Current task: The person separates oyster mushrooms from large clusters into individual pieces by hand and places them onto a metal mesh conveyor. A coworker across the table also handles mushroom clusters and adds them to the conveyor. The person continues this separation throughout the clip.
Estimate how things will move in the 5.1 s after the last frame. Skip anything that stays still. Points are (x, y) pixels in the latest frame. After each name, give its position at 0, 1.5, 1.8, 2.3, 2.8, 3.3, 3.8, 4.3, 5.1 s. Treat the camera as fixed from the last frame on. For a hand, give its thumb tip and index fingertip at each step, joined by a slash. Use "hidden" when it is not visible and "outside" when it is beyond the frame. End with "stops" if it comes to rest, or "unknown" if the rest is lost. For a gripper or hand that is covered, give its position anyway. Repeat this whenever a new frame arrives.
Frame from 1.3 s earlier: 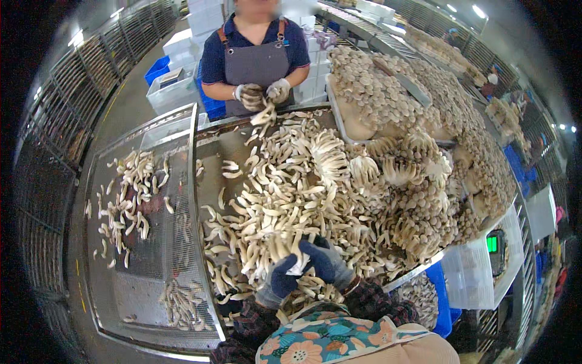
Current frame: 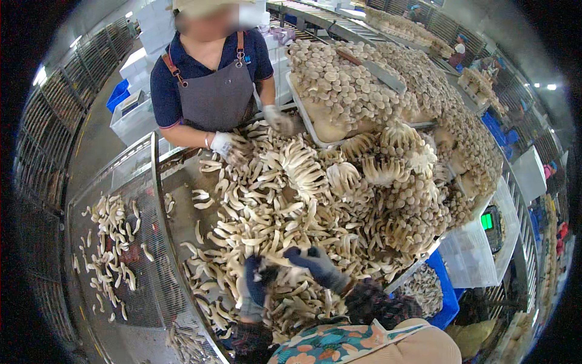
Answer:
round oyster mushroom cluster: (350, 221) (358, 212) (342, 222) (352, 243) (364, 222) stops
left hand: (269, 271)/(256, 254) (337, 220)/(325, 211) (345, 239)/(332, 202) (281, 223)/(302, 220) (267, 266)/(265, 258) (272, 277)/(266, 267) (256, 276)/(261, 261) (295, 284)/(290, 273) (252, 277)/(249, 269)
right hand: (291, 259)/(289, 253) (365, 200)/(367, 195) (357, 227)/(357, 209) (368, 240)/(378, 227) (304, 264)/(300, 257) (298, 261)/(311, 237) (422, 269)/(434, 251) (295, 276)/(294, 262) (282, 285)/(277, 274)

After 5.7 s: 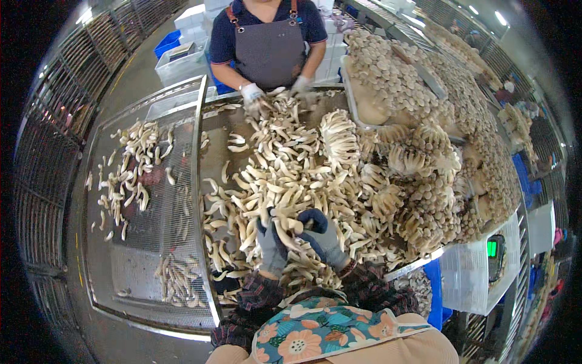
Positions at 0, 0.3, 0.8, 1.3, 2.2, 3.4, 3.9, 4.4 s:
long-stemmed oyster mushroom cluster: (373, 176) (373, 176) (373, 176) (371, 172) (299, 205) (318, 219) (324, 224) (296, 225)
left hand: (274, 219)/(279, 215) (263, 203)/(260, 200) (319, 209)/(305, 178) (321, 236)/(316, 208) (312, 232)/(309, 215) (312, 222)/(325, 223) (333, 241)/(339, 234) (300, 234)/(305, 238)
right hand: (297, 229)/(298, 218) (300, 214)/(307, 198) (318, 206)/(320, 194) (367, 176)/(381, 166) (313, 212)/(318, 198) (325, 239)/(334, 224) (372, 254)/(378, 243) (375, 266)/(392, 240)

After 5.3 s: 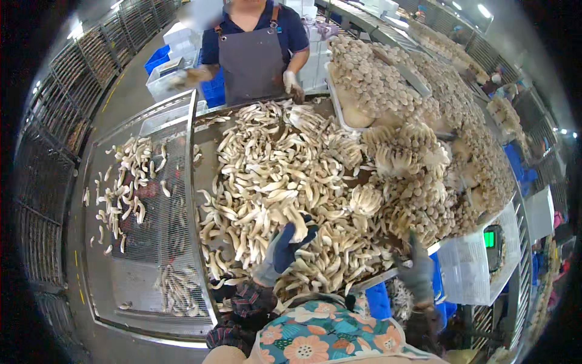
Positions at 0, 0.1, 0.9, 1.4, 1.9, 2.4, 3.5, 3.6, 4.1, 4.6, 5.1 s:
round oyster mushroom cluster: (366, 199) (366, 199) (366, 199) (366, 199) (366, 199) (366, 199) (302, 210) (302, 207) (299, 216) (267, 216) (261, 224)
long-stemmed oyster mushroom cluster: (291, 219) (297, 217) (317, 223) (317, 233) (282, 225) hidden hidden hidden hidden hidden hidden
left hand: (288, 222)/(304, 216) (294, 224)/(304, 215) (309, 219)/(331, 226) (311, 227)/(319, 224) (299, 233)/(294, 222) (290, 238)/(291, 231) (281, 212)/(298, 200) (287, 216)/(300, 209) (277, 222)/(309, 219) (249, 219)/(252, 210) (254, 229)/(237, 224)
right hand: (389, 258)/(412, 233) (345, 260)/(365, 225) (330, 251)/(340, 242) (328, 263)/(332, 233) (329, 229)/(331, 227) (307, 220)/(307, 218) (328, 210)/(346, 185) (299, 230)/(327, 201) (298, 249)/(306, 242) (357, 228)/(360, 214) (374, 223)/(380, 214)

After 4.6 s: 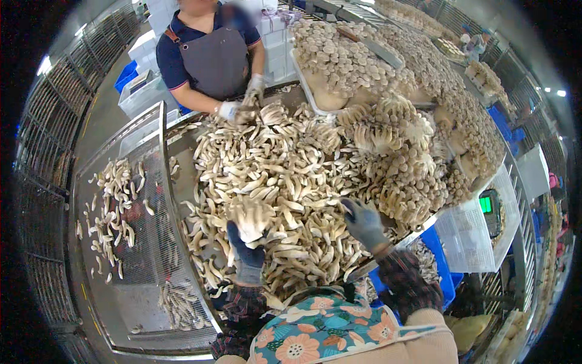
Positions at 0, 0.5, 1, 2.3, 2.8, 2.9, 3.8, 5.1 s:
round oyster mushroom cluster: (250, 218) (246, 226) (246, 229) (254, 226) (243, 224) (256, 221) (245, 221) (265, 229)
left hand: (232, 224)/(235, 214) (240, 233)/(224, 230) (226, 239)/(236, 222) (260, 236)/(261, 227) (261, 232)/(255, 224) (270, 238)/(247, 224) (260, 235)/(265, 231) (274, 247)/(263, 230)
right hand: (345, 216)/(347, 201) (363, 208)/(368, 197) (371, 237)/(371, 222) (290, 236)/(297, 210) (282, 254)/(284, 244) (269, 230)/(273, 218) (281, 236)/(284, 227) (279, 224)/(287, 220)

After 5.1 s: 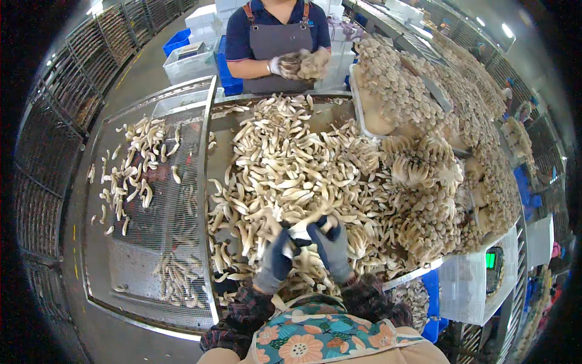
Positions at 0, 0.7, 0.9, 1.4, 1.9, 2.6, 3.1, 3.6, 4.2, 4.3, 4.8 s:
round oyster mushroom cluster: (293, 229) (292, 222) (296, 226) (305, 244) hidden hidden hidden hidden hidden hidden hidden
left hand: (294, 249)/(289, 229) (287, 232)/(278, 221) (290, 240)/(286, 229) (301, 248)/(301, 232) (289, 231)/(291, 213) (300, 249)/(291, 230) (317, 227)/(313, 218) (289, 229)/(291, 225) (290, 231)/(294, 221) (282, 228)/(283, 217) (280, 229)/(264, 221)
right hand: (309, 228)/(318, 226) (299, 234)/(303, 234) (305, 230)/(303, 230) (308, 219)/(307, 219) (293, 242)/(295, 226) (343, 246)/(358, 221) (343, 234)/(350, 219) (320, 230)/(325, 226) (301, 240)/(305, 230) (297, 249)/(301, 242) (307, 242)/(311, 235)

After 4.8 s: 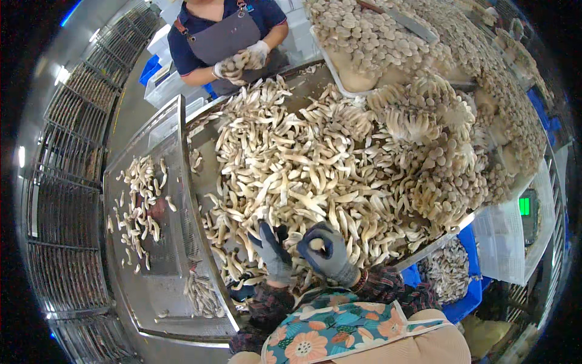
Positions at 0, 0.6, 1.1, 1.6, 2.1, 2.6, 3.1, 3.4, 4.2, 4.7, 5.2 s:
small tan oyster mushroom cluster: (355, 119) (355, 119) (355, 119) (355, 119) (355, 119) (355, 119) (355, 119) (355, 119) (340, 124) (304, 183) (284, 214)
left hand: (274, 230)/(260, 224) (248, 221)/(258, 223) (316, 262)/(316, 242) (311, 269)/(310, 254) (307, 268)/(288, 239) (296, 257)/(286, 244) (396, 352)/(426, 321) outside (309, 262)/(306, 246) (318, 203)/(319, 191) (291, 231)/(294, 225)
right hand: (297, 242)/(302, 232) (304, 201)/(308, 185) (327, 226)/(332, 215) (323, 257)/(319, 248) (349, 260)/(354, 249) (333, 266)/(337, 240) (423, 248)/(437, 227) (416, 238)/(426, 218) (350, 132)/(335, 110) (324, 188)/(317, 167) (312, 247)/(320, 236)

